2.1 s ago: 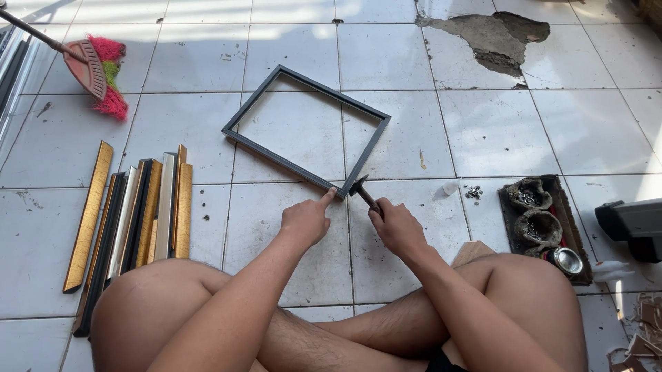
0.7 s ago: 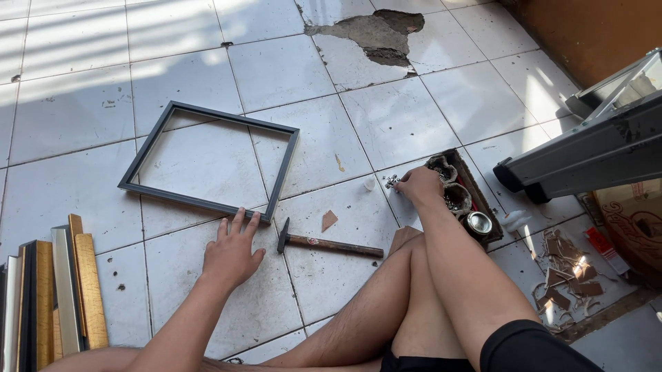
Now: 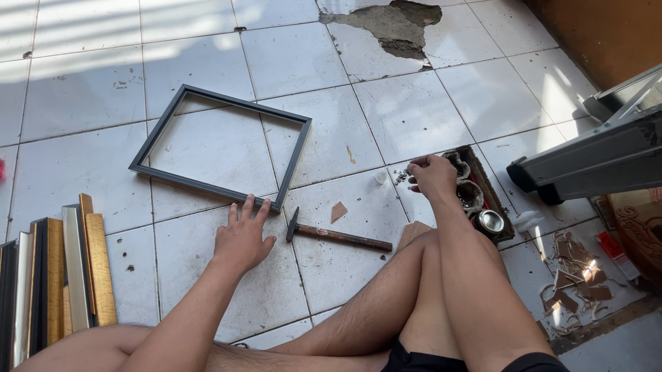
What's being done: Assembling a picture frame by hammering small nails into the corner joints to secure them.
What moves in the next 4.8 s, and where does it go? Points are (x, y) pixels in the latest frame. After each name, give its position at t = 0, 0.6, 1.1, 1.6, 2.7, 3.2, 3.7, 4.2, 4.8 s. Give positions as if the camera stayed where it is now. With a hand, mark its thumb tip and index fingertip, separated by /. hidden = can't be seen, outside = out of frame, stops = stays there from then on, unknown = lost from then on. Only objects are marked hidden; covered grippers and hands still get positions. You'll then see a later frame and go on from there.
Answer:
small metal nail: (408, 169) (275, 189) (270, 198) (269, 201) (270, 191) (269, 199) stops
right hand: (411, 170)/(413, 165) (282, 193)/(278, 186) (276, 199)/(271, 193) (274, 203)/(268, 198) (274, 195)/(270, 189) (277, 198)/(266, 194) (277, 201)/(269, 195) (274, 204)/(273, 201) (274, 205)/(273, 200)

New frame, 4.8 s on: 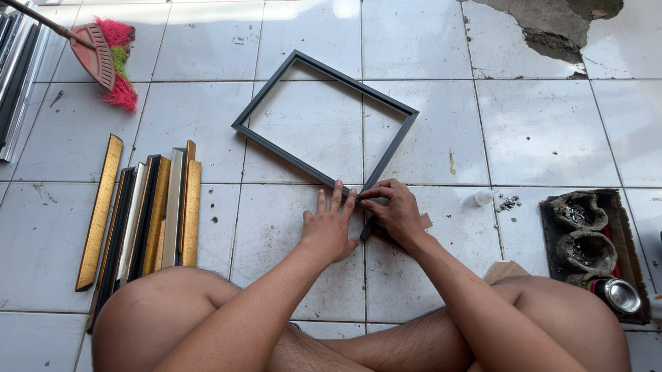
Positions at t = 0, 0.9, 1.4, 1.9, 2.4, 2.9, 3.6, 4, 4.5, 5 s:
small wooden-handled hammer: (376, 230) (376, 230) (376, 230) (376, 230) (390, 283) (385, 287) (384, 248) (386, 238) (383, 231) (386, 217)
right hand: (362, 202)/(362, 196) (365, 203)/(362, 197) (365, 201)/(362, 196) (379, 199)/(379, 190) (403, 248)/(408, 238) (396, 226)/(381, 197) (390, 225)/(375, 198) (391, 222)/(377, 194) (391, 219)/(377, 188) (395, 216)/(385, 181)

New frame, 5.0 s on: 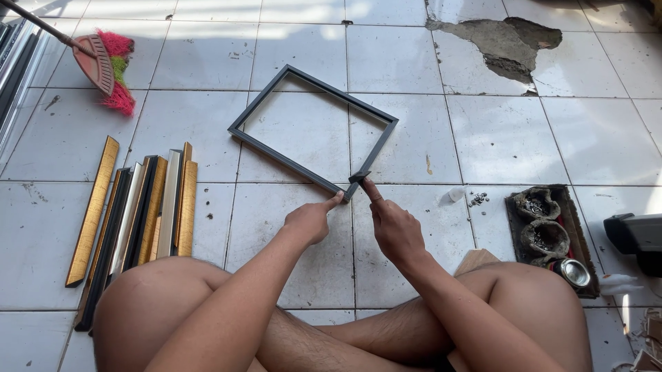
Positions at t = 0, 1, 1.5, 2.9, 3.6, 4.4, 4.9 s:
dark grey picture frame: (314, 130) (315, 132) (312, 132) (340, 126) (344, 128) (341, 132) (338, 126)
small wooden-handled hammer: (369, 191) (365, 201) (370, 229) (369, 265) stops
left hand: (320, 220)/(337, 199) (320, 222)/(338, 199) (320, 216)/(334, 186) (332, 225)/(341, 193) (332, 228)/(342, 202) (325, 228)/(326, 190) (325, 229)/(330, 189)
right hand: (376, 206)/(367, 175) (374, 213)/(363, 183) (366, 232)/(377, 243) (380, 220)/(383, 223) (493, 214)/(490, 207) (468, 220)/(472, 217) (369, 202)/(366, 195)

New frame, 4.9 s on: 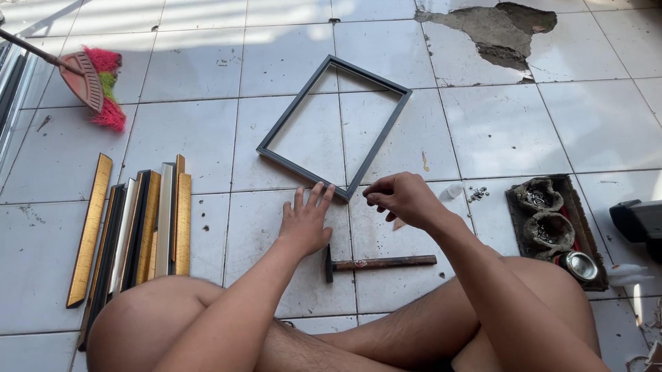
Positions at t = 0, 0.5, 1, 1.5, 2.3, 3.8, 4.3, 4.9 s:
small wooden-handled hammer: (374, 263) (374, 263) (374, 263) (374, 263) (359, 265) (365, 197) (365, 190) (361, 205)
small metal nail: (364, 195) (346, 189) (342, 194) (343, 195) (342, 198) hidden hidden hidden
right hand: (370, 201)/(366, 194) (348, 191)/(346, 184) (348, 194)/(343, 188) (347, 194)/(342, 188) (368, 272)/(359, 250) (375, 217)/(363, 189) (373, 212)/(364, 181) (371, 222)/(357, 195)

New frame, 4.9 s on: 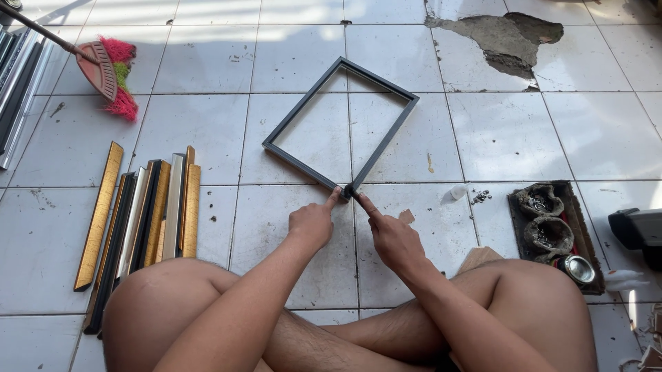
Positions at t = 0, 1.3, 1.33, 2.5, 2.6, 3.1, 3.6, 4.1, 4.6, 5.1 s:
small wooden-handled hammer: (364, 203) (364, 202) (364, 202) (362, 251) (368, 257) stops
small metal nail: hidden hidden hidden hidden hidden hidden hidden (400, 233) (362, 183) (338, 192)
left hand: (328, 220)/(333, 192) (328, 219)/(333, 192) (328, 220)/(334, 192) (330, 222)/(343, 201) (329, 223)/(341, 200) (328, 224)/(342, 200) (328, 224)/(337, 200) (326, 224)/(334, 195) (327, 221)/(334, 188) (323, 222)/(331, 186)
right hand: (373, 219)/(361, 192) (375, 219)/(363, 191) (375, 218)/(363, 191) (372, 256)/(370, 247) (396, 232)/(395, 230) (481, 221)/(481, 217) (468, 229)/(471, 230) (410, 235)/(402, 228) (365, 186)/(369, 182) (345, 195)/(339, 190)

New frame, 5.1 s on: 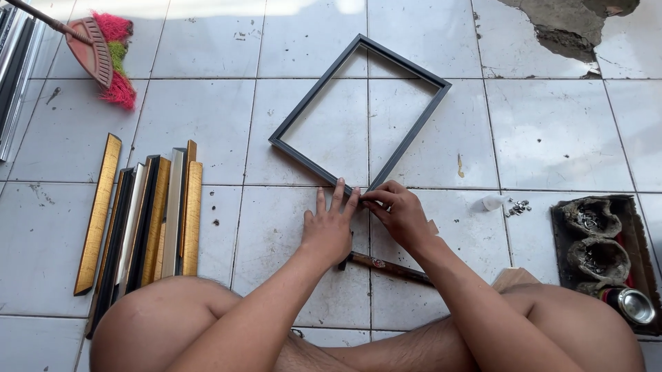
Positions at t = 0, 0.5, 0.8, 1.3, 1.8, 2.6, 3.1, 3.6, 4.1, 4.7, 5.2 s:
small metal nail: (362, 199) (362, 196) (365, 196) (368, 199) (367, 201) (381, 200) (367, 199) (366, 199) (375, 193) (368, 199) (370, 202)
right hand: (370, 203)/(363, 197) (368, 202)/(363, 186) (369, 203)/(366, 189) (373, 199)/(372, 194) (371, 205)/(367, 194) (386, 204)/(385, 200) (373, 202)/(370, 195) (372, 201)/(369, 196) (380, 197)/(378, 187) (372, 203)/(372, 199) (374, 204)/(371, 199)

